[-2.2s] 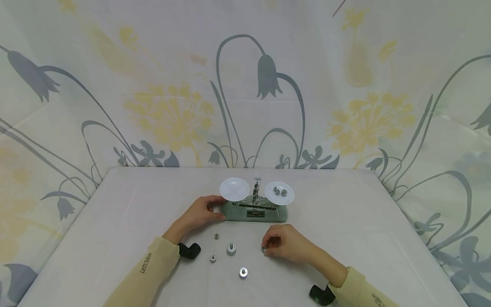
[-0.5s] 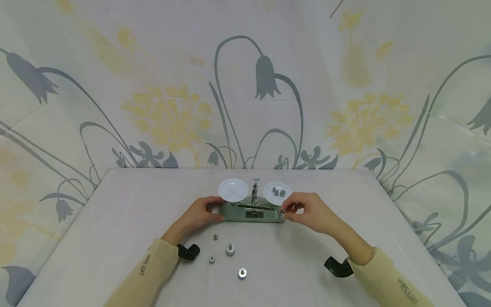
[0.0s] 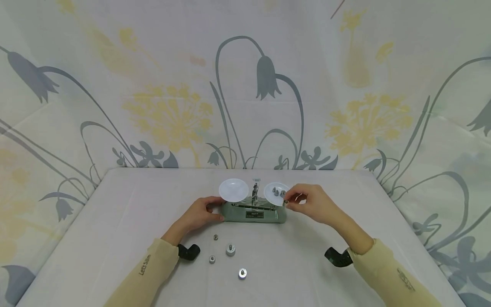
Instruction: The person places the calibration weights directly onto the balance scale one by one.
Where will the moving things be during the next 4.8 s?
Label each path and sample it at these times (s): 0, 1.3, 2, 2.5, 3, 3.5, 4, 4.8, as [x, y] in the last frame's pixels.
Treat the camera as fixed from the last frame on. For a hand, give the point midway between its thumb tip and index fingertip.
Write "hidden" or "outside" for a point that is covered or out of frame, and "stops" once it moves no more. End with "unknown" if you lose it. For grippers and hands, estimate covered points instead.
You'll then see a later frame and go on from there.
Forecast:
right hand: [287, 204] [282, 199] [286, 196] [294, 194] [298, 199] [295, 207] [290, 211] [287, 210]

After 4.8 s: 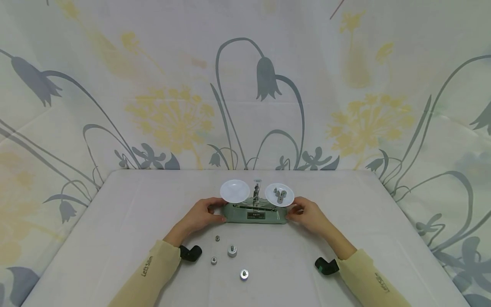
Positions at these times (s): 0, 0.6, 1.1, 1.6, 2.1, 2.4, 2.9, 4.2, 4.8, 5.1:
left hand: [229, 211] [229, 210] [230, 210] [230, 209] [228, 211] [228, 214] [230, 223] [238, 249] stops

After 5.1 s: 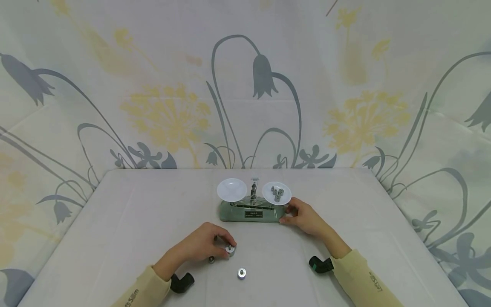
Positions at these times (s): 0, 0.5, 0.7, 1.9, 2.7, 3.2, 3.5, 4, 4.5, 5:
large steel calibration weight: [230, 250] [231, 250] [231, 249] [222, 227] [220, 210] [222, 201] [224, 196] [228, 191] [231, 189] [233, 187]
left hand: [234, 251] [235, 249] [235, 247] [227, 227] [225, 212] [226, 203] [227, 198] [232, 193] [235, 190] [236, 187]

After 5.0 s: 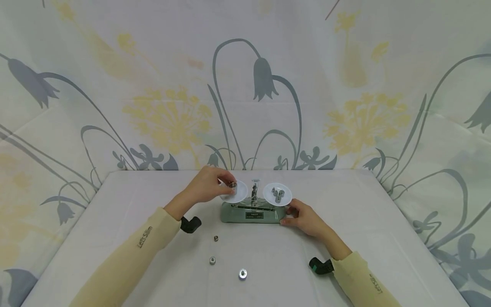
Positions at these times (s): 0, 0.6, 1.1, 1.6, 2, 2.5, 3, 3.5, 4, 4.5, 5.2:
left hand: [237, 188] [239, 186] [239, 188] [238, 187] [233, 188] [225, 196] [219, 211] [221, 229] [221, 237] stops

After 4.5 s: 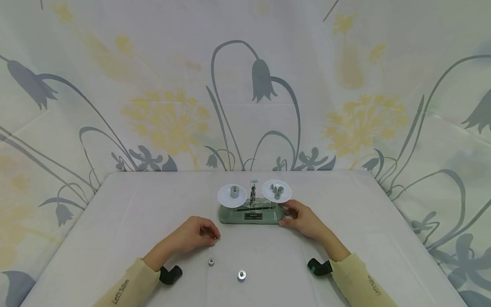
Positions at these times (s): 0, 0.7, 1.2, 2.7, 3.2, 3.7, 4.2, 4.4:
tiny steel calibration weight: [216, 240] [215, 239] [214, 237] [219, 201] [224, 196] stops
left hand: [220, 239] [219, 240] [218, 237] [223, 202] [229, 197] stops

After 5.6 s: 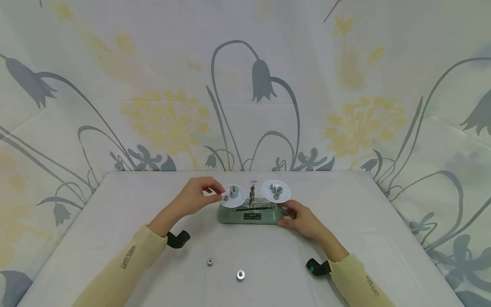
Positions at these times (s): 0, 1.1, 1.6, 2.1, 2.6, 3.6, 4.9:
small steel calibration weight: [210, 262] [210, 262] [210, 262] [210, 262] [210, 261] [212, 258] [216, 235]
left hand: [226, 195] [218, 237] [215, 255] [215, 262] [215, 262] [216, 257] [221, 235]

